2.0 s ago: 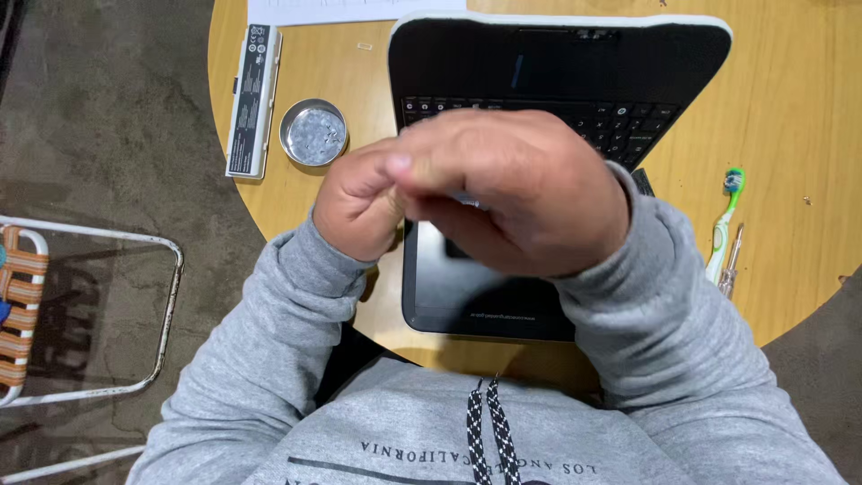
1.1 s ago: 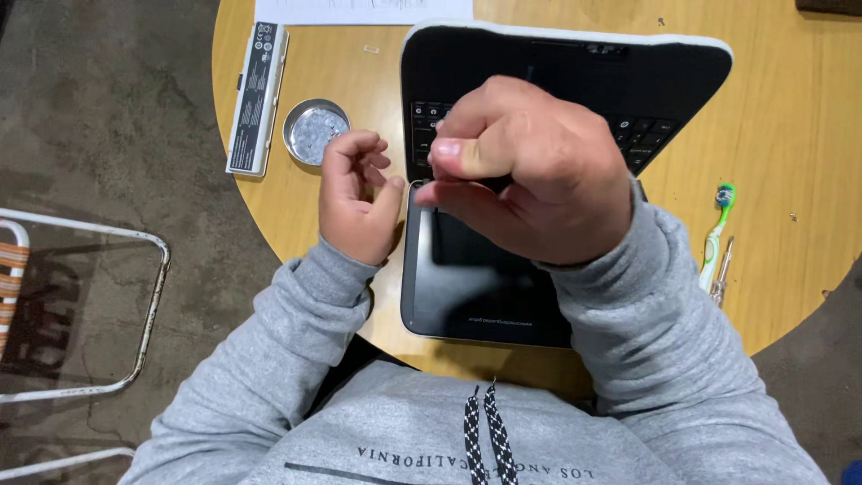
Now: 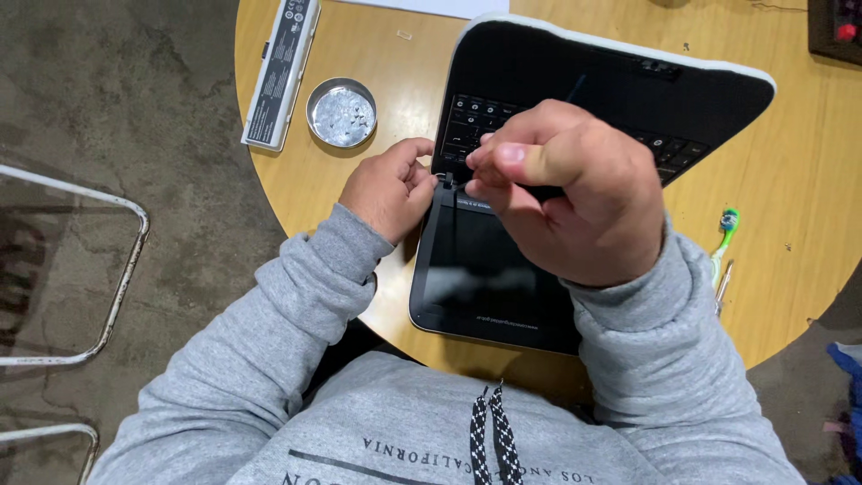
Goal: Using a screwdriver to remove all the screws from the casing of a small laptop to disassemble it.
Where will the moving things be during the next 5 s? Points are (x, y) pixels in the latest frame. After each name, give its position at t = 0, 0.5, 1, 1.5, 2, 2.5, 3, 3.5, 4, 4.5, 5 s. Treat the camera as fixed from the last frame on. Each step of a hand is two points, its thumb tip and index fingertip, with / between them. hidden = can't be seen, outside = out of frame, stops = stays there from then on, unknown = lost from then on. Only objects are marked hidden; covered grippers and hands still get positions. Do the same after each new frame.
orange-handled screwdriver: (469, 183) (471, 198) (729, 312) outside outside outside outside (710, 365) (710, 368) (695, 382) (692, 394)
tiny screw: hidden hidden hidden hidden (814, 253) (813, 252) (708, 281) (531, 312) (534, 318) (506, 310) (509, 326)
left hand: (424, 180)/(433, 155) (422, 195)/(430, 169) (437, 196)/(419, 183) (420, 176)/(420, 151) (410, 194)/(406, 162) (409, 194)/(407, 162) (458, 237)/(459, 204) (541, 326)/(548, 295) (541, 323)/(548, 313) (502, 319)/(512, 305) (507, 336)/(512, 320)
right hand: (476, 171)/(512, 163) (476, 183)/(513, 170) (446, 187)/(424, 176) outside outside outside outside (776, 392)/(832, 391) (782, 398)/(840, 394) (759, 422)/(817, 421) (758, 434)/(813, 435)

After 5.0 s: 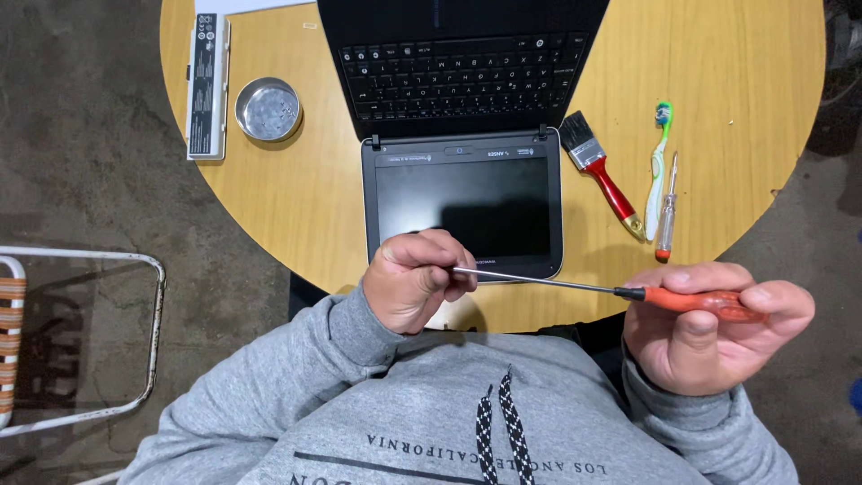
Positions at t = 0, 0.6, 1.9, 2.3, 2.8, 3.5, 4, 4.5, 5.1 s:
orange-handled screwdriver: (636, 292) (639, 304) (622, 296) (468, 294) (392, 288) (390, 285) (375, 288) (330, 283) (317, 278)
tiny screw: (453, 269) (449, 273) (434, 278) (344, 283) (298, 280) (298, 279) (294, 281) hidden hidden
left hand: (445, 277)/(444, 260) (439, 283)/(443, 262) (372, 284)/(370, 258) (374, 278)/(367, 269) (364, 279)/(357, 267) (364, 280)/(357, 270) (364, 281)/(357, 270) (368, 287)/(360, 269) (369, 285)/(366, 267)
right hand: (699, 314)/(752, 302) (700, 328)/(754, 316) (695, 323)/(765, 295) (512, 323)/(555, 297) (424, 305)/(431, 285) (427, 296)/(418, 277) (411, 300)/(394, 286) (374, 304)/(327, 277) (365, 285)/(333, 270)

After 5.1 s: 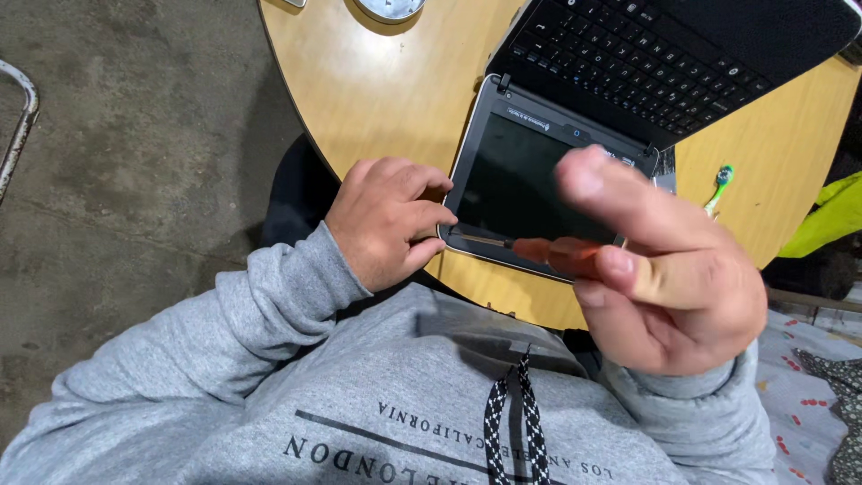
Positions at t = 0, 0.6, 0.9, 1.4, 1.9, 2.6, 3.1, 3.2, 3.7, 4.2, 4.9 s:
left hand: (437, 242)/(448, 222) (443, 242)/(448, 216) (443, 237)/(450, 218) (505, 252)/(493, 243) (483, 237)/(508, 244) (502, 259)/(511, 249) (521, 265)/(514, 258) (506, 249)/(531, 234) (517, 273)/(536, 256) (521, 251)/(516, 253) (502, 251)/(515, 264)
right hand: (595, 280)/(604, 259) (598, 258)/(623, 236) (580, 275)/(616, 242) (569, 263)/(591, 241) (609, 300)/(598, 265) (573, 250)/(529, 219) (573, 286)/(563, 249) (574, 244)/(561, 235) (550, 295)/(586, 271) (536, 301)/(578, 255) (557, 267)/(566, 270)

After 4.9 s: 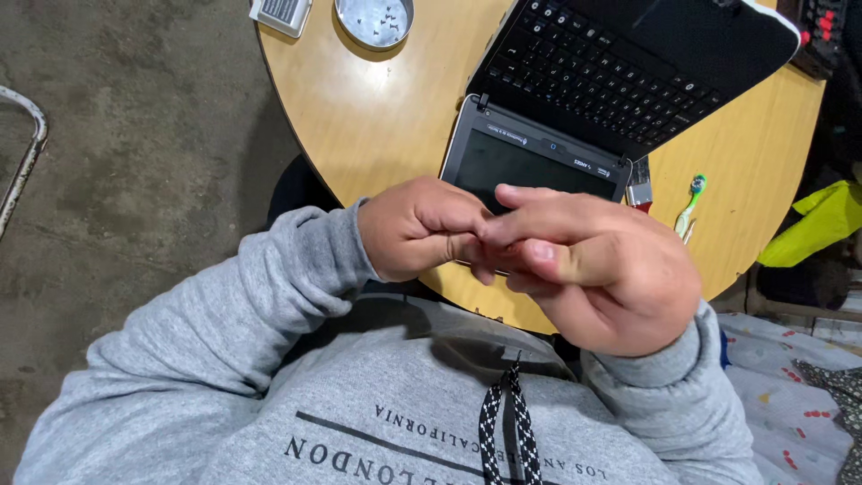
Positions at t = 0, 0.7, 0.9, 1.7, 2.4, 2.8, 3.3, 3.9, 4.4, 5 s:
orange-handled screwdriver: (498, 251) (513, 243) hidden hidden (830, 308) (819, 293) (740, 316) (698, 319) (705, 329) (705, 347)
tiny screw: hidden hidden hidden hidden (774, 219) (780, 221) (602, 257) (565, 283) (563, 283) (558, 293)
left hand: (481, 248)/(496, 262) (455, 260)/(458, 222) (453, 252)/(446, 237) (436, 239)/(435, 236) (444, 244)/(442, 228) (442, 241)/(442, 221) (561, 269)/(600, 250) (577, 284)/(591, 278) (571, 293)/(567, 281) (560, 300)/(548, 292)
right hand: (529, 259)/(534, 257) (507, 261)/(550, 249) (482, 274)/(477, 260) (498, 293)/(517, 256) outside (849, 322)/outside (818, 346)/(825, 335) (778, 343)/(781, 325) (781, 359)/(795, 342) (770, 383)/(801, 368)

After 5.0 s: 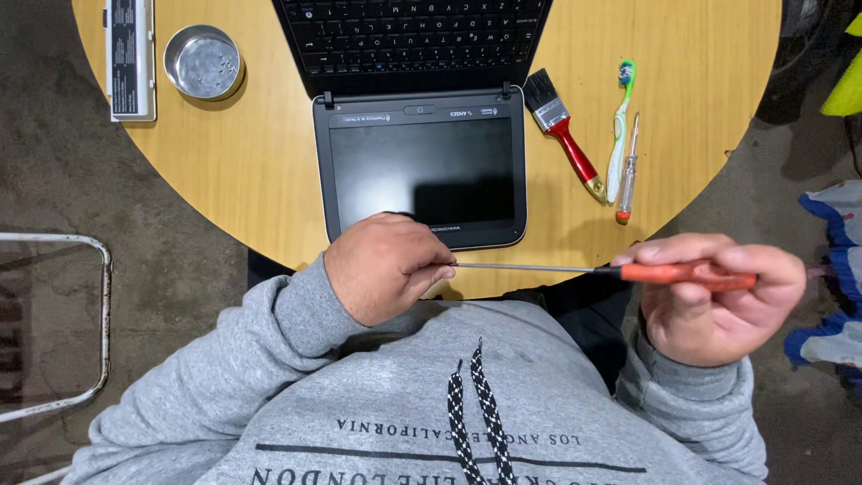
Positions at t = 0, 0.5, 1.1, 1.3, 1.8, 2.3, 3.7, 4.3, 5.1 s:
orange-handled screwdriver: (614, 271) (611, 289) (722, 188) (700, 108) (611, 36) (589, 33) (549, 29) (562, 24) outside
tiny screw: (451, 264) (454, 270) (539, 156) (537, 82) (484, 43) (470, 45) hidden hidden hidden
left hand: (455, 271)/(448, 265) (456, 275)/(452, 273) (459, 151)/(458, 125) outside (451, 186)/(458, 142) (446, 190)/(444, 156) (444, 182)/(439, 157) stops
right hand: (690, 291)/(731, 261) (680, 322)/(727, 290) (763, 206)/outside (746, 125)/outside (656, 45)/outside (629, 36)/outside (608, 61)/outside (591, 40)/outside outside

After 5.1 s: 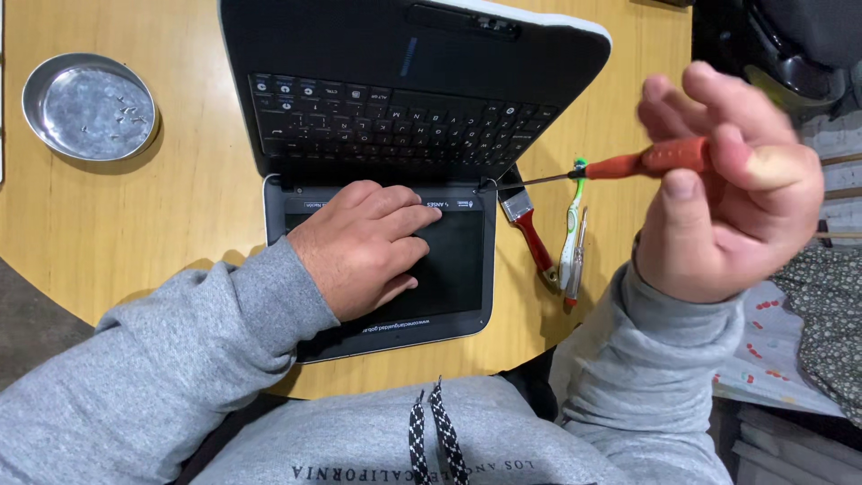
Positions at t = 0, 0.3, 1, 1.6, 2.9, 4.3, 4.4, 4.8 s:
left hand: (417, 275)/(416, 254) (416, 275)/(414, 254) (415, 285)/(434, 229) stops
right hand: (683, 166)/(725, 145) (673, 157)/(725, 135) (678, 170)/(719, 153) (642, 180)/(712, 162) (641, 177)/(713, 170) (621, 158)/(716, 155) (613, 163)/(714, 157) (604, 166)/(707, 169)

